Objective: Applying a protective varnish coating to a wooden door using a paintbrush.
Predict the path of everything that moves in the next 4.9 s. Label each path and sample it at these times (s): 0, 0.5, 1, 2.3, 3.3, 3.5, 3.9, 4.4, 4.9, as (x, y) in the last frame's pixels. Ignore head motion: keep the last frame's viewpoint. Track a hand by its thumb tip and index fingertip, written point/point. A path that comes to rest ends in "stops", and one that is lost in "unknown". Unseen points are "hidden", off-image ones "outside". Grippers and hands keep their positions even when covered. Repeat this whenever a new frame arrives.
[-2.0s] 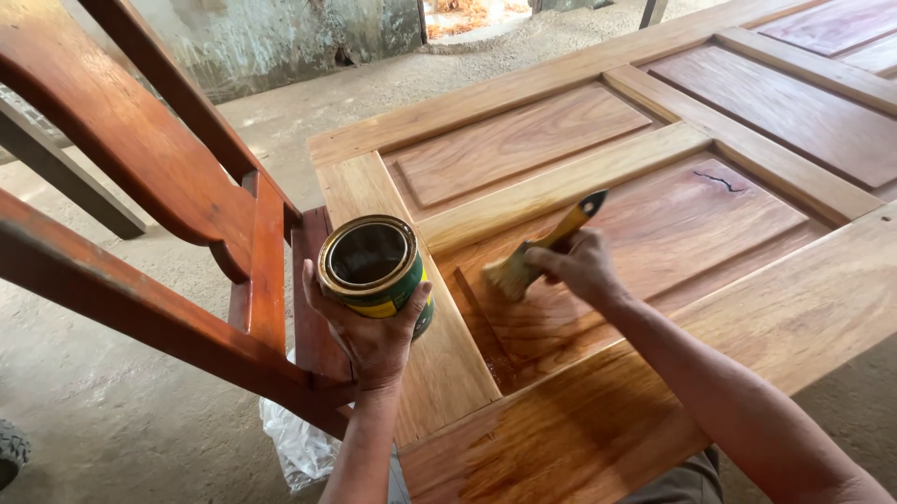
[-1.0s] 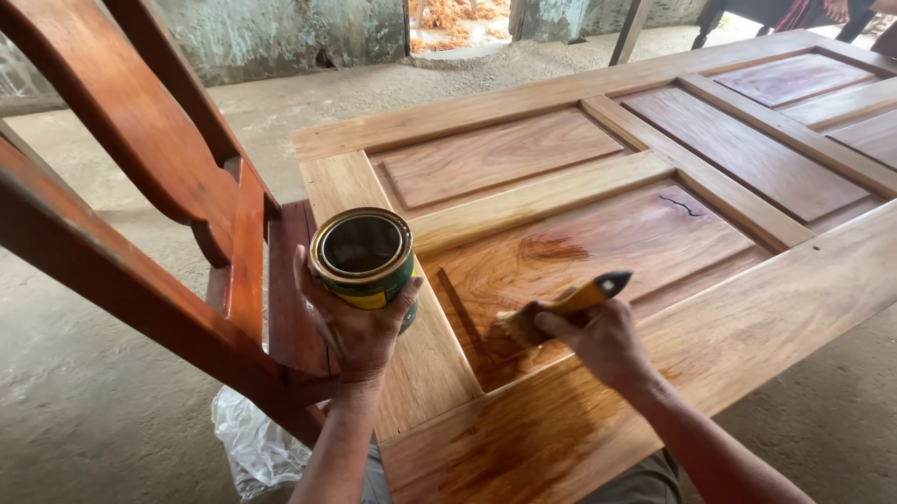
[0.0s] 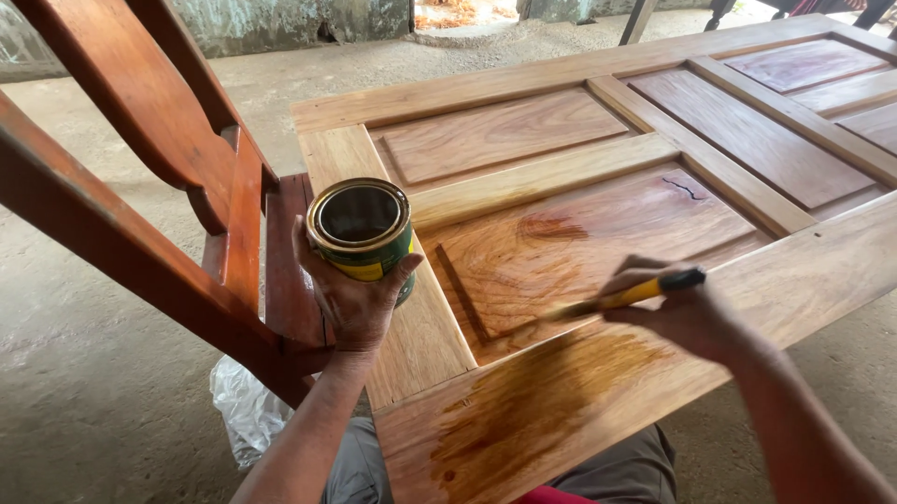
green and yellow varnish can: (362, 238) (366, 238) (367, 238) (336, 236) (328, 235) (327, 233) (332, 235) stops
paintbrush with yellow and black handle: (621, 298) (685, 289) (639, 423) (440, 352) (514, 399) (506, 430) (546, 436) (569, 408) (562, 356)
left hand: (420, 264)/(298, 224) (419, 259)/(300, 223) (421, 257)/(302, 228) (385, 251)/(265, 220) (379, 255)/(261, 228) (380, 254)/(261, 227) (384, 254)/(265, 228) (387, 254)/(269, 226) (385, 254)/(273, 225)
right hand: (598, 313)/(598, 303) (656, 311)/(659, 296) (599, 433)/(602, 415) (427, 395)/(421, 388) (476, 431)/(475, 411) (484, 494)/(480, 478) (509, 483)/(518, 474) (522, 434)/(529, 428) (523, 371)/(546, 378)

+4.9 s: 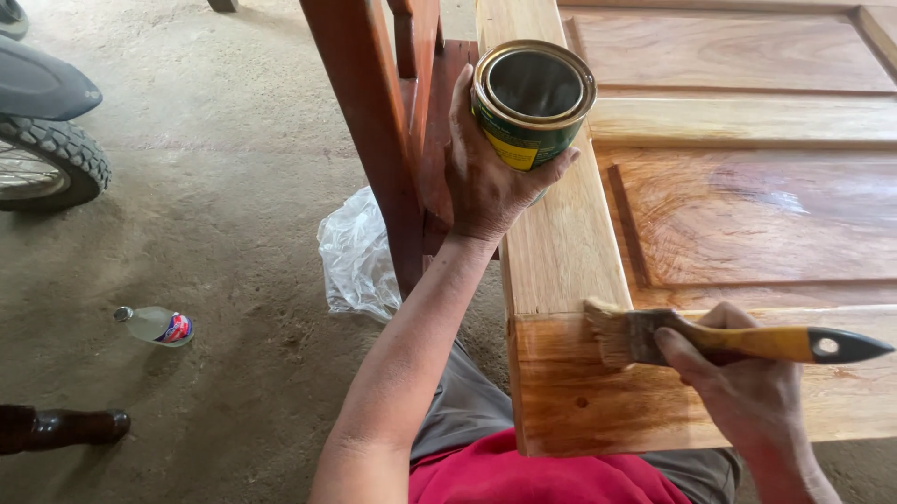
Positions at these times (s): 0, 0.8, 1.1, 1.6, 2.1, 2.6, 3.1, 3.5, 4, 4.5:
green and yellow varnish can: (531, 106) (532, 105) (535, 100) (539, 103) (549, 104) (555, 101) (573, 114) (567, 111) stops
paintbrush with yellow and black handle: (722, 340) (590, 341) (587, 445) (631, 432) (638, 348) (766, 404) outside (783, 356) (804, 289) (669, 273)
left hand: (574, 151)/(469, 72) (577, 146)/(472, 68) (576, 146)/(472, 65) (581, 149)/(476, 65) (595, 150)/(495, 65) (604, 144)/(507, 61) (621, 148)/(521, 68) (621, 151)/(510, 74) stops
right hand: (662, 336)/(686, 354) (549, 346)/(568, 345) (553, 424)/(557, 412) (595, 451)/(606, 434) (600, 361)/(609, 359) (718, 382)/(739, 393) (843, 401)/(839, 405) (792, 326)/(803, 350) (769, 304)/(766, 295) (679, 290)/(699, 291)

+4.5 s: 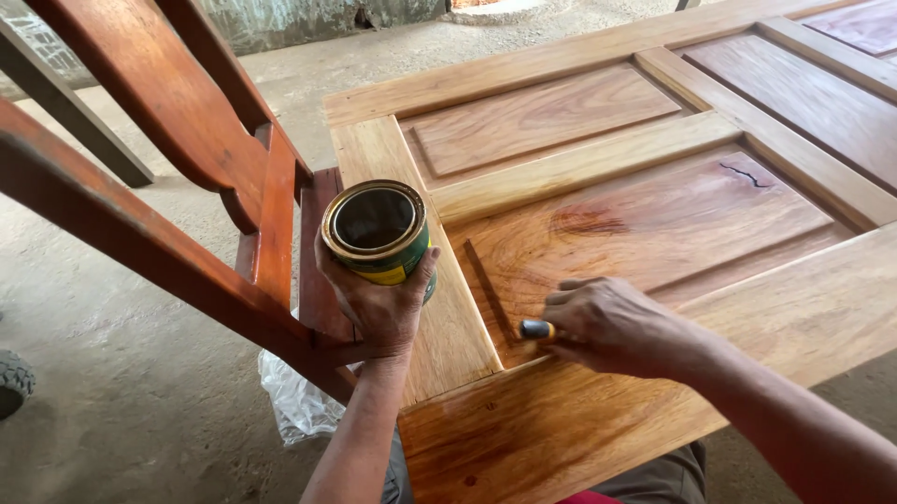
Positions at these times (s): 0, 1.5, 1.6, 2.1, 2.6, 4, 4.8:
green and yellow varnish can: (378, 237) (380, 233) (383, 235) (386, 231) (406, 231) (405, 233) (388, 231)
paintbrush with yellow and black handle: (535, 330) (710, 265) (750, 255) (643, 266) (481, 185) (441, 147) (685, 186)
left hand: (436, 253)/(325, 225) (446, 257)/(325, 224) (445, 254)/(327, 224) (450, 256)/(327, 226) (449, 252)/(344, 216) (449, 258)/(349, 217) (444, 252)/(339, 221)
right hand: (548, 343)/(565, 338) (680, 284)/(681, 286) (717, 271)/(717, 276) (620, 266)/(647, 276) (440, 198)/(460, 177) (425, 175)/(443, 173) (665, 184)/(664, 193)

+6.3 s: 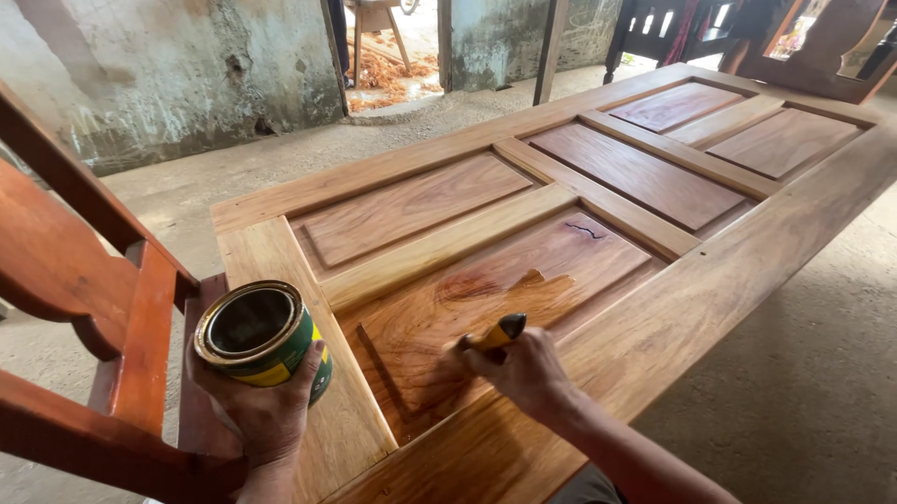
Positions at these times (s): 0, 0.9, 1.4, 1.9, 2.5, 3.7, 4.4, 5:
paintbrush with yellow and black handle: (486, 340) (477, 322) (543, 264) (508, 260) (431, 287) (561, 276) (541, 298) (431, 321)
right hand: (478, 347)/(489, 354) (467, 335)/(475, 337) (529, 268)/(547, 275) (495, 268)/(504, 276) (428, 297)/(442, 294) (533, 288)/(546, 291) (519, 309)/(526, 312) (416, 331)/(426, 329)

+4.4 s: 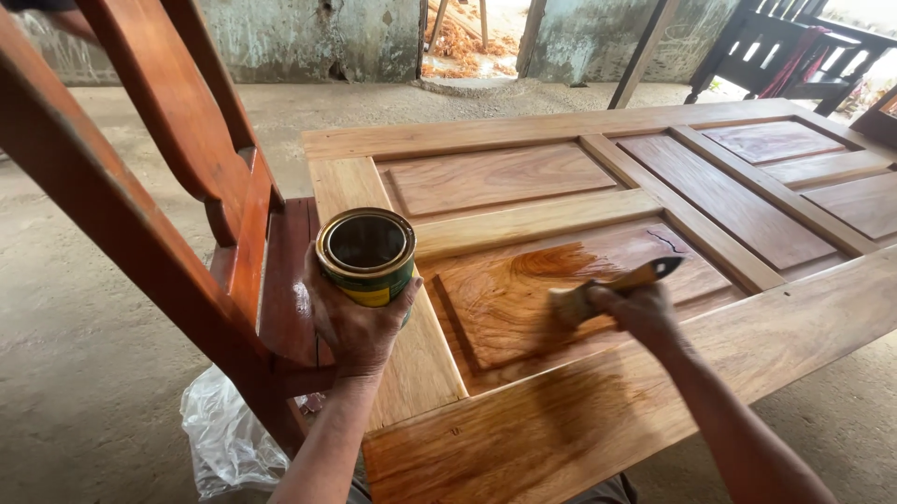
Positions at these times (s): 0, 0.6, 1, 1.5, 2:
green and yellow varnish can: (367, 259) (366, 262) (367, 261) (360, 266) (355, 275)
paintbrush with yellow and black handle: (614, 290) (510, 285) (551, 273) (530, 261) (489, 264)
left hand: (419, 278)/(318, 242) (420, 282)/(322, 247) (419, 285)/(324, 246) (411, 289)/(288, 260) (406, 295)/(290, 266)
right hand: (590, 295)/(595, 301) (494, 290)/(502, 292) (536, 275)/(548, 276) (507, 266)/(512, 268) (474, 267)/(481, 270)

